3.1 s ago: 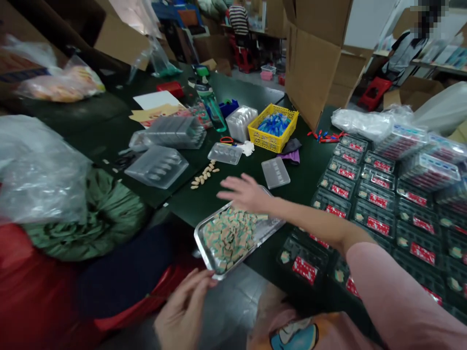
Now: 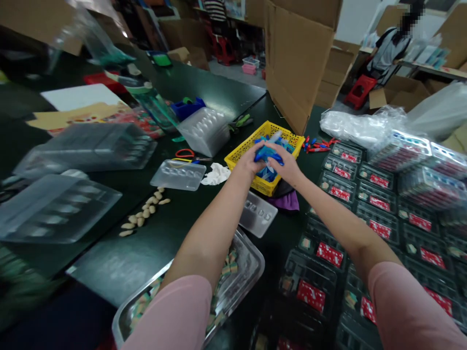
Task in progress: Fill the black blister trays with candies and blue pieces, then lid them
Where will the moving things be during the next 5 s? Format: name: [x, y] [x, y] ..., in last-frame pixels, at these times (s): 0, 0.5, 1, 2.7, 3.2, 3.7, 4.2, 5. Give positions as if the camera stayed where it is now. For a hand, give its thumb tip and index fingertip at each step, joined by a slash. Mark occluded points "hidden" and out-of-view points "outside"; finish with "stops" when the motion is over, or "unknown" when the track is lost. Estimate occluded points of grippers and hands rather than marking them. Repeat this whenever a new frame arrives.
bunch of blue pieces: [268, 156] [263, 153] [268, 155] [270, 157] [269, 160] [272, 156] [276, 156] [327, 197]
blue pen-shaped piece: hidden [262, 133] [341, 142] [347, 146] stops
blue pen-shaped piece: hidden hidden hidden hidden [274, 142] [360, 151] [365, 160] [378, 167]
left hand: [265, 142]/[268, 142] [264, 143]/[265, 139] [264, 143]/[268, 144] [268, 140]/[271, 143] [270, 136]/[277, 139] [275, 144]/[277, 139] [277, 144]/[278, 135] [332, 181]/[328, 169]
right hand: [270, 158]/[262, 145] [257, 149]/[257, 151] [351, 145]/[347, 143] [341, 159]/[338, 158] [270, 146]/[273, 146] [365, 157]/[362, 152] [365, 159]/[359, 159] [378, 185]/[374, 181]

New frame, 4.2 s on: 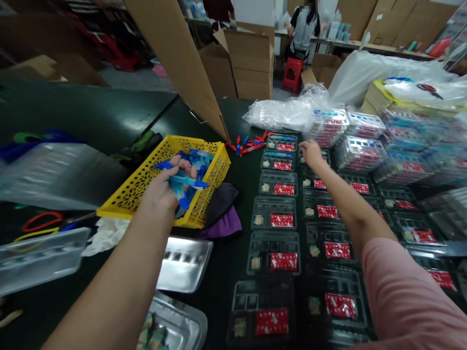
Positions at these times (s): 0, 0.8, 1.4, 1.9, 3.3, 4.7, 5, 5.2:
bunch of blue pieces: [184, 185] [264, 209] [283, 210] [273, 193] hidden hidden hidden hidden
bunch of blue pieces: hidden hidden hidden hidden hidden [149, 186] [236, 198] [286, 206]
blue pen-shaped piece: [301, 148] [314, 150] stops
blue pen-shaped piece: hidden hidden [292, 208] [315, 196] hidden [322, 192] stops
blue pen-shaped piece: hidden hidden hidden hidden hidden [181, 166] [276, 189] [349, 181]
left hand: [179, 170]/[175, 158] [262, 189]/[256, 176] [274, 186]/[271, 183] [267, 174]/[268, 167] [185, 202]/[170, 189] [173, 203]/[175, 186] unknown
right hand: [299, 148]/[294, 149] [318, 170]/[314, 168] [287, 213]/[293, 209] [319, 203]/[313, 200] [257, 177]/[251, 177] [171, 173]/[173, 175] [273, 184]/[276, 179] [345, 181]/[344, 176]

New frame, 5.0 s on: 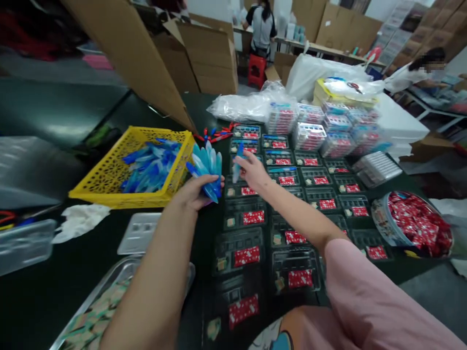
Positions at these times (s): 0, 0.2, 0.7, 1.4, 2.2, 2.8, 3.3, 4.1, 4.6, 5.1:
bunch of blue pieces: [205, 170] [246, 172] [281, 163] [296, 166] [303, 175] [309, 173] [319, 180] [319, 189] [319, 198] [327, 205]
blue pen-shaped piece: [238, 162] [297, 156] [301, 152] [307, 152] stops
blue pen-shaped piece: hidden hidden hidden [320, 155] [316, 169] stops
blue pen-shaped piece: hidden hidden hidden hidden [315, 167] [331, 155] [337, 160] stops
blue pen-shaped piece: hidden hidden hidden hidden hidden hidden [322, 176] [339, 173] [345, 174] [349, 176]
right hand: [234, 157]/[237, 155] [293, 155]/[293, 152] [306, 151]/[301, 151] [318, 155]/[317, 155] [313, 171]/[307, 168] [334, 157]/[328, 157] [324, 179]/[321, 179] [339, 177]/[333, 174] [336, 181]/[336, 173] [340, 201]/[333, 197]

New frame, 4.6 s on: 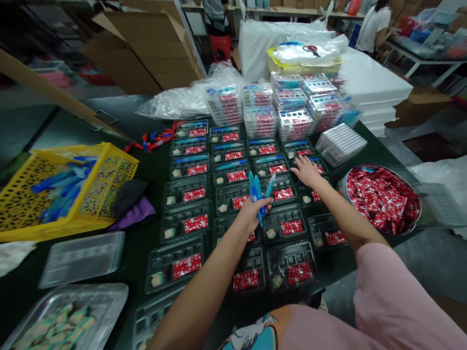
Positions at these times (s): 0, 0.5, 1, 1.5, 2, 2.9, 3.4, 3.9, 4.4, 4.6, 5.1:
bunch of blue pieces: [259, 195] [267, 202] [264, 213] [279, 224] [274, 234] [275, 249] [282, 253] [248, 247] [256, 243] [247, 229] [206, 208]
blue pen-shaped piece: hidden [282, 191] [309, 182] [315, 184] stops
blue pen-shaped piece: hidden hidden hidden [291, 218] [322, 221] [337, 223] [328, 234] [328, 234] [328, 234] [328, 234] hidden
blue pen-shaped piece: hidden hidden hidden hidden hidden hidden [295, 250] [275, 214] [283, 219] [279, 212] [272, 197]
blue pen-shaped piece: hidden hidden hidden hidden hidden hidden hidden hidden [261, 251] [265, 227] [266, 182]
left hand: [272, 200]/[269, 198] [281, 207]/[276, 202] [279, 215]/[273, 215] [294, 234]/[289, 227] [293, 239]/[289, 235] [292, 256]/[291, 248] [299, 260]/[296, 257] [262, 244]/[265, 238] [270, 253]/[269, 247] [265, 242]/[263, 231] [206, 213]/[217, 218]
right hand: [292, 169]/[293, 160] [280, 196]/[277, 191] [312, 183]/[307, 180] [285, 224]/[283, 221] [327, 219]/[320, 215] [314, 231]/[313, 216] [296, 242]/[292, 238] [274, 214]/[270, 212] [258, 240]/[254, 235] [262, 215]/[257, 211] [265, 186]/[262, 186]

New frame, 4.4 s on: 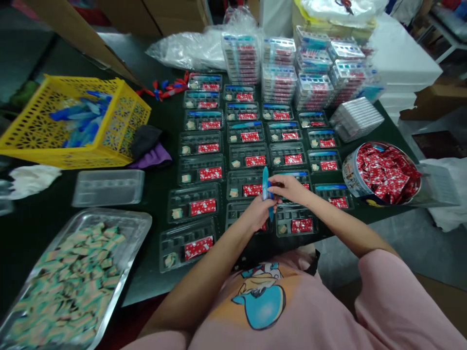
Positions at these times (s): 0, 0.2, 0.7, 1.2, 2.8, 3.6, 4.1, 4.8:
bunch of blue pieces: [267, 192] [259, 178] [222, 153] [249, 148] hidden hidden hidden hidden
bunch of blue pieces: hidden hidden hidden hidden hidden hidden [38, 99] [109, 157]
blue pen-shaped piece: [293, 174] [290, 169] [283, 158] [277, 149] hidden hidden hidden [291, 179]
blue pen-shaped piece: [271, 199] [276, 178] [276, 146] hidden hidden hidden hidden hidden
left hand: [279, 201]/[278, 197] [276, 190]/[273, 184] [223, 157]/[231, 166] [243, 149]/[245, 148] [89, 116]/[82, 97] unknown
right hand: [268, 190]/[265, 187] [275, 166]/[270, 164] [275, 149]/[272, 149] [282, 149]/[278, 149] [249, 136]/[247, 128] [238, 157]/[235, 152] [220, 156]/[217, 153] [126, 159]/[139, 154]

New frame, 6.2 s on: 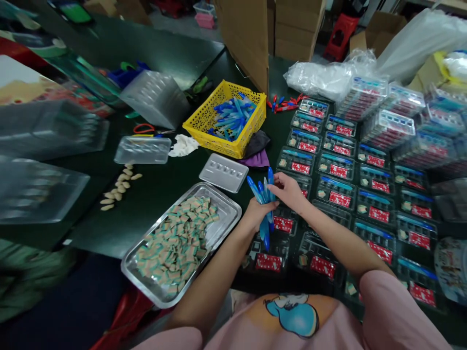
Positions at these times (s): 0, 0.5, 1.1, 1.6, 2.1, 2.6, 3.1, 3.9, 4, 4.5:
bunch of blue pieces: [263, 207] [262, 219] [265, 236] [264, 259] [256, 274] [253, 275] [252, 275] [230, 277] [228, 277] [265, 266]
blue pen-shaped piece: [271, 183] [288, 174] [287, 178] [295, 181] stops
blue pen-shaped piece: hidden hidden hidden [275, 228] [276, 199] [279, 203] [282, 208] stops
blue pen-shaped piece: hidden hidden hidden hidden hidden hidden [260, 268] [261, 237] [260, 241] hidden
left hand: [281, 202]/[276, 197] [276, 211]/[272, 197] [279, 229]/[276, 213] [281, 251]/[277, 230] [271, 265]/[268, 237] [260, 263]/[258, 237] [257, 256]/[249, 239] unknown
right hand: [266, 186]/[268, 182] [291, 176]/[287, 172] [287, 180]/[282, 177] [280, 214]/[277, 214] [274, 203]/[270, 197] [273, 205]/[269, 201] [255, 279]/[260, 261] [268, 240]/[265, 240] [266, 244]/[264, 245] [274, 269]/[277, 265]

